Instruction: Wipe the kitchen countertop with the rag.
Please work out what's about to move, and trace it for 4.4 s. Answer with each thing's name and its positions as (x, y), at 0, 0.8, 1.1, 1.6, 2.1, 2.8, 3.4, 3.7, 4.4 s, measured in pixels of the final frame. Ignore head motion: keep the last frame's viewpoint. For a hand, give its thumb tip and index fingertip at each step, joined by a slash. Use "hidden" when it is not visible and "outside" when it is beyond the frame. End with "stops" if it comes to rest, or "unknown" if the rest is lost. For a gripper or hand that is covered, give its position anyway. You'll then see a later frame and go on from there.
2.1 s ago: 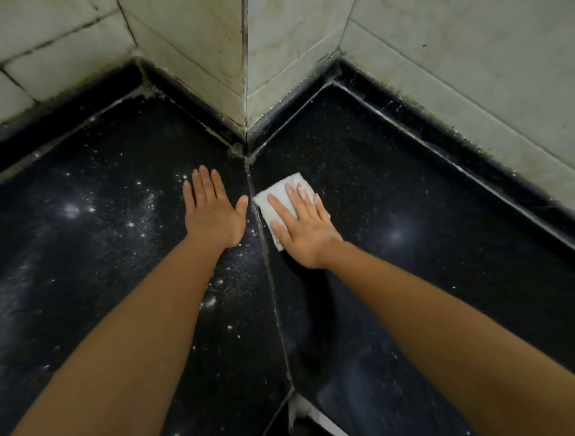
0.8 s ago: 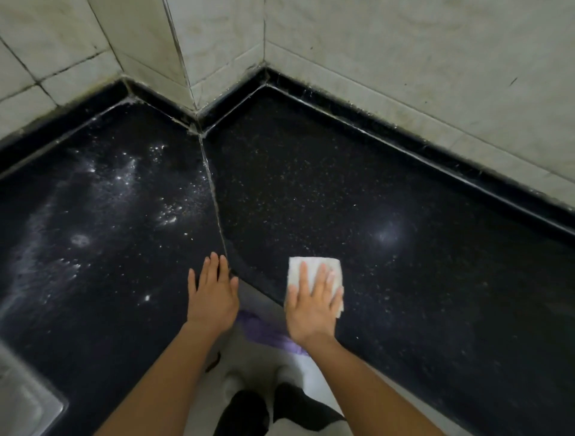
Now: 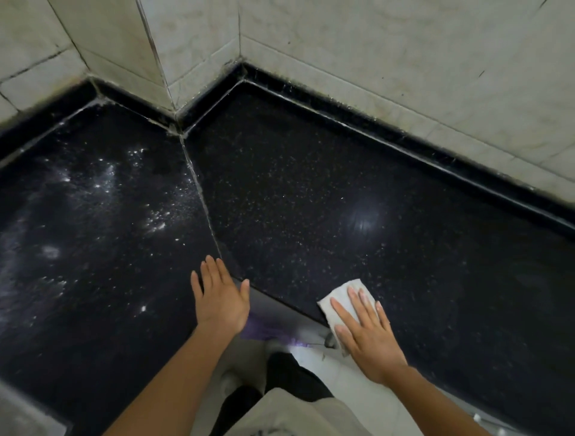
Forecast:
white rag: (349, 310) (332, 189) (314, 262) (264, 181) (232, 230) (189, 162) (176, 203) (163, 151) (170, 175)
left hand: (244, 275)/(215, 253) (259, 255)/(225, 236) (260, 255)/(227, 237) (253, 255)/(222, 247) (222, 279)/(205, 270) (64, 218)/(32, 208) stops
right hand: (343, 326)/(337, 295) (319, 198)/(319, 181) (316, 281)/(298, 264) (255, 191)/(249, 174) (226, 247)/(218, 234) (175, 169)/(175, 153) (173, 217)/(162, 203) (152, 160)/(148, 145) (165, 183)/(161, 170)

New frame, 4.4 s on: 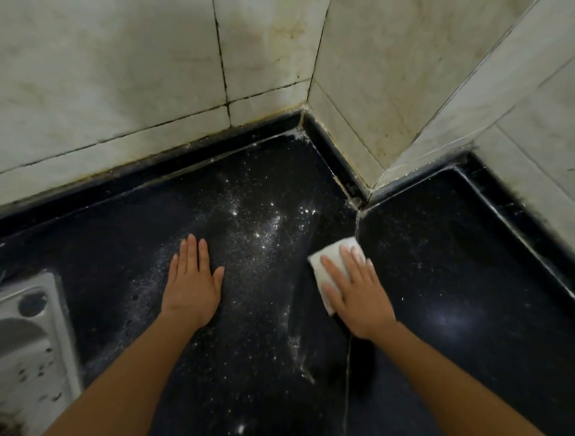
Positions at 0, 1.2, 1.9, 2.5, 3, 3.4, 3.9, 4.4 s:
white rag: (337, 270) (300, 209) (313, 185) (297, 230) (293, 186) (298, 222) (285, 172) (293, 155)
left hand: (219, 263)/(198, 236) (219, 261)/(195, 235) (212, 265)/(196, 238) (177, 226)/(150, 203) (165, 212)/(124, 203) stops
right hand: (329, 282)/(327, 253) (288, 217)/(292, 194) (296, 190)/(306, 170) (288, 241)/(295, 213) (276, 189)/(288, 170) (297, 234)/(293, 210) (272, 178)/(280, 158) (281, 160)/(294, 143)

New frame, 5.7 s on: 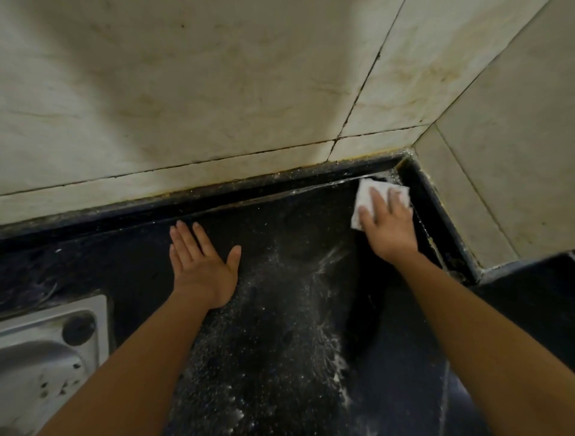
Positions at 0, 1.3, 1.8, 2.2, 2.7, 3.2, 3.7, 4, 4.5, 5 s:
white rag: (381, 202) (308, 346) (326, 238) (281, 378) (295, 235) (248, 383) (241, 271) (222, 408) (202, 283) (208, 286)
left hand: (239, 243)/(194, 223) (225, 253)/(198, 230) (147, 362)/(110, 324) (147, 361)/(106, 325) (143, 372)/(104, 327) (145, 366)/(101, 326) (148, 360)/(101, 325) (146, 365)/(102, 326) (145, 358)/(103, 323) (135, 371)/(95, 329)
right hand: (362, 207)/(373, 187) (301, 369)/(285, 330) (308, 251)/(312, 221) (279, 410)/(259, 369) (278, 246)/(285, 217) (257, 409)/(229, 377) (227, 288)/(226, 252) (230, 433)/(205, 392) (191, 301)/(185, 265) (204, 302)/(194, 267)

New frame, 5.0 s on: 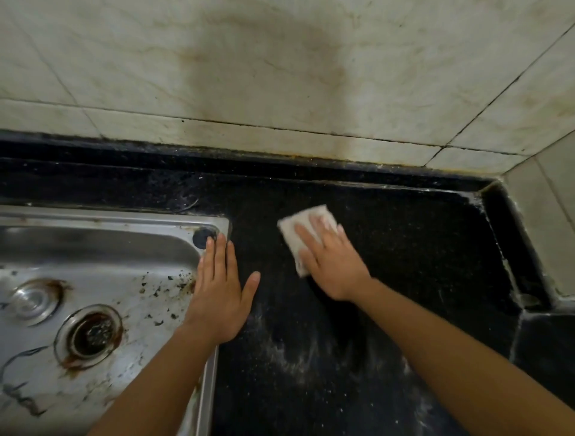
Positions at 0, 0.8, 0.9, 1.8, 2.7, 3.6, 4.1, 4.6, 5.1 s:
white rag: (308, 236) (394, 237) (419, 257) outside (406, 403) outside (399, 304) (342, 420) (307, 431)
left hand: (256, 272)/(226, 237) (260, 272)/(228, 237) (260, 273)/(228, 237) outside/(214, 430) outside/(212, 429) stops
right hand: (303, 246)/(299, 218) (381, 243)/(387, 221) (402, 262)/(412, 240) outside (400, 425)/(387, 382) outside (384, 316)/(391, 286) outside/(326, 401) outside/(288, 411)

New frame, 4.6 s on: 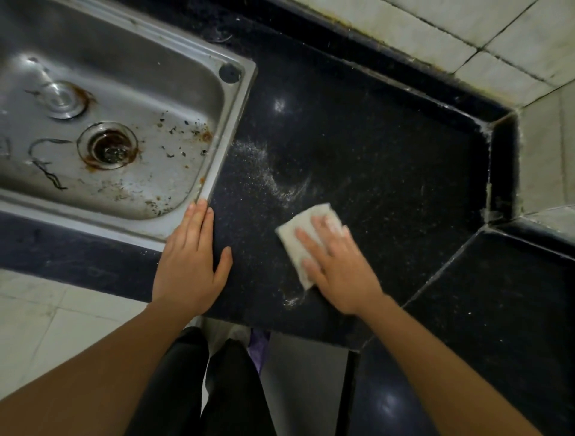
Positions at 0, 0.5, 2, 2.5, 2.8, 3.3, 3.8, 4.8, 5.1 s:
white rag: (310, 240) (282, 232) (246, 209) (263, 122) (233, 214) (409, 289) (278, 304) (238, 298) (300, 311)
left hand: (227, 246)/(206, 209) (227, 246)/(206, 209) (217, 240)/(201, 206) (223, 241)/(201, 207) (217, 240)/(190, 202) (224, 249)/(200, 205) (199, 267)/(176, 222) (136, 303)/(180, 230) (113, 300)/(164, 230)
right hand: (307, 257)/(301, 226) (270, 251)/(270, 217) (246, 230)/(232, 202) (244, 130)/(253, 106) (225, 240)/(221, 207) (391, 291)/(408, 273) (284, 347)/(278, 301) (213, 306)/(237, 283) (279, 315)/(308, 289)

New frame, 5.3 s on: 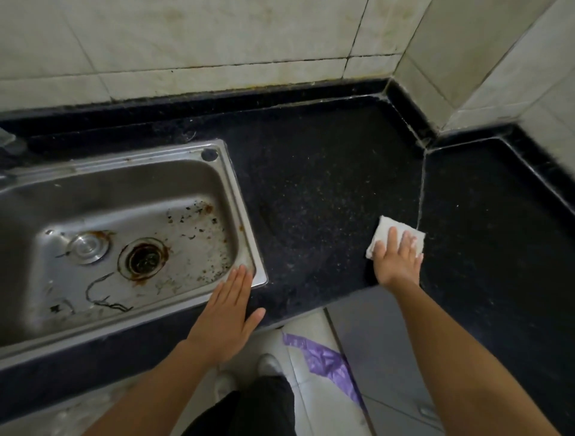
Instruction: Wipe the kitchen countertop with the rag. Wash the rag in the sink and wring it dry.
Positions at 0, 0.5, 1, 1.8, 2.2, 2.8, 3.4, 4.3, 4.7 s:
white rag: (395, 240) (290, 277) (263, 192) (293, 282) (289, 283) (209, 260) (91, 193) (63, 183) (57, 184)
left hand: (262, 310)/(247, 266) (259, 302)/(247, 263) (260, 291)/(247, 259) (244, 305)/(233, 269) (198, 320)/(199, 279) (150, 266)/(151, 249) outside/(12, 224) outside outside
right hand: (381, 243)/(394, 229) (285, 294)/(275, 266) (258, 202)/(252, 184) (301, 299)/(287, 284) (277, 291)/(287, 265) (214, 249)/(203, 260) (93, 178)/(82, 184) (57, 168)/(65, 167) (54, 168)/(57, 164)

